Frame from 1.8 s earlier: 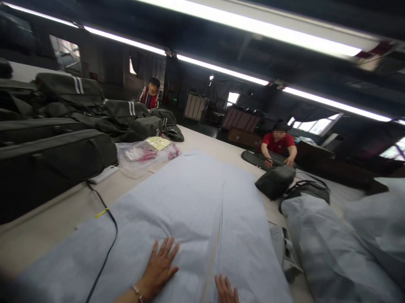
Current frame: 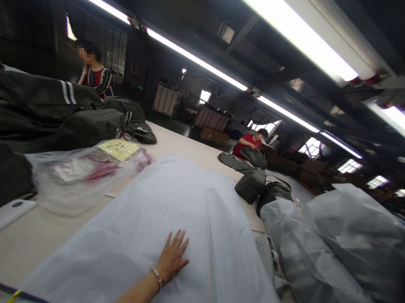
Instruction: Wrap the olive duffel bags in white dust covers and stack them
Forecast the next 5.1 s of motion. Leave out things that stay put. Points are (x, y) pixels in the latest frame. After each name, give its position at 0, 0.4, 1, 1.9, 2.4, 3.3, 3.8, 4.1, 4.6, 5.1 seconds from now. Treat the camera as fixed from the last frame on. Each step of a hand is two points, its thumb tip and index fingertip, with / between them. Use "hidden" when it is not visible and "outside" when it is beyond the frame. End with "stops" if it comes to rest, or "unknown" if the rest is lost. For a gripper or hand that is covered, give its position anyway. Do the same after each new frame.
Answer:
white dust cover: (171, 236) (171, 236) (180, 219) (182, 216) (182, 214) (180, 214) (181, 214) (181, 214) (179, 214) (177, 210)
left hand: (186, 261)/(189, 240) (190, 239)/(195, 224) (188, 243)/(193, 227) (199, 212)/(199, 211) (205, 199)/(203, 202) (205, 208)/(207, 202) (203, 206)/(205, 200) stops

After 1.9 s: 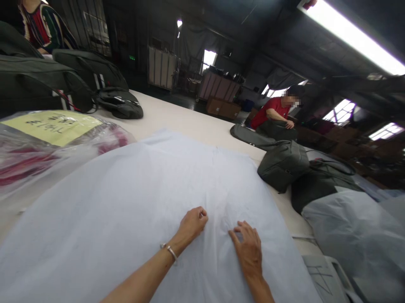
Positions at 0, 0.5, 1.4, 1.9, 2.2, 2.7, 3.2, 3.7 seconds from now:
white dust cover: (180, 223) (181, 220) (179, 217) (180, 216) (180, 216) (178, 217) (174, 212) (174, 212)
left hand: (206, 220)/(206, 218) (215, 200)/(213, 202) (215, 210)/(219, 198) (212, 207)/(215, 196) (210, 205)/(212, 195) (210, 206)/(214, 201) (212, 209)/(214, 197) (213, 207)/(212, 196)
right hand: (233, 231)/(235, 230) (245, 203)/(246, 205) (221, 235)/(224, 216) (215, 235)/(218, 217) (211, 235)/(216, 217) (209, 235)/(213, 218) (208, 237)/(212, 218) (323, 296)/(313, 282)

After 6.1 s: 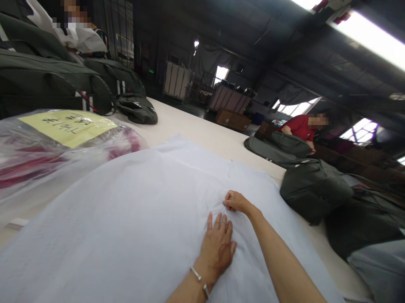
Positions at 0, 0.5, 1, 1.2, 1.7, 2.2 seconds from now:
left hand: (237, 241)/(233, 222) (237, 242)/(233, 222) (237, 242)/(233, 222) (238, 239)/(233, 220) outside unknown
right hand: (225, 204)/(227, 201) (226, 198)/(232, 203) (238, 209)/(239, 207) outside/(247, 274) outside unknown

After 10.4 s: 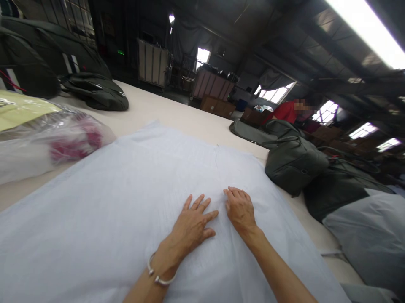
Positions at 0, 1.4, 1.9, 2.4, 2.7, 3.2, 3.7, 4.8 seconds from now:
white dust cover: (174, 219) (173, 219) (174, 218) (170, 219) (169, 218) (173, 217) (174, 216) (171, 207)
left hand: (215, 233)/(218, 213) (214, 232)/(219, 217) (217, 232)/(221, 215) (212, 218)/(216, 203) (220, 196)/(220, 188) (223, 191)/(223, 190) (223, 192)/(223, 181) (225, 214)/(223, 196)
right hand: (230, 201)/(224, 191) (227, 189)/(226, 192) (228, 188)/(227, 186) (229, 192)/(228, 191) (231, 191)/(228, 192) (232, 190)/(229, 191) (240, 188)/(236, 188) (229, 177)/(228, 174)

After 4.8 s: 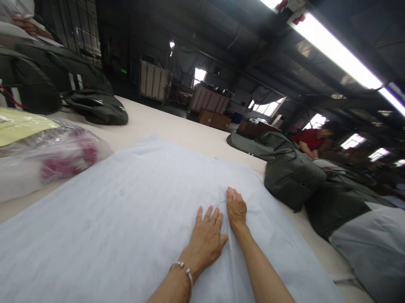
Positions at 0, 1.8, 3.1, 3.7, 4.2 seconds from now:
white dust cover: (168, 227) (169, 230) (169, 231) (170, 237) (170, 237)
left hand: (226, 235)/(224, 214) (225, 233)/(233, 227) (229, 234)/(222, 235) (225, 253)/(224, 248) (226, 253)/(224, 250)

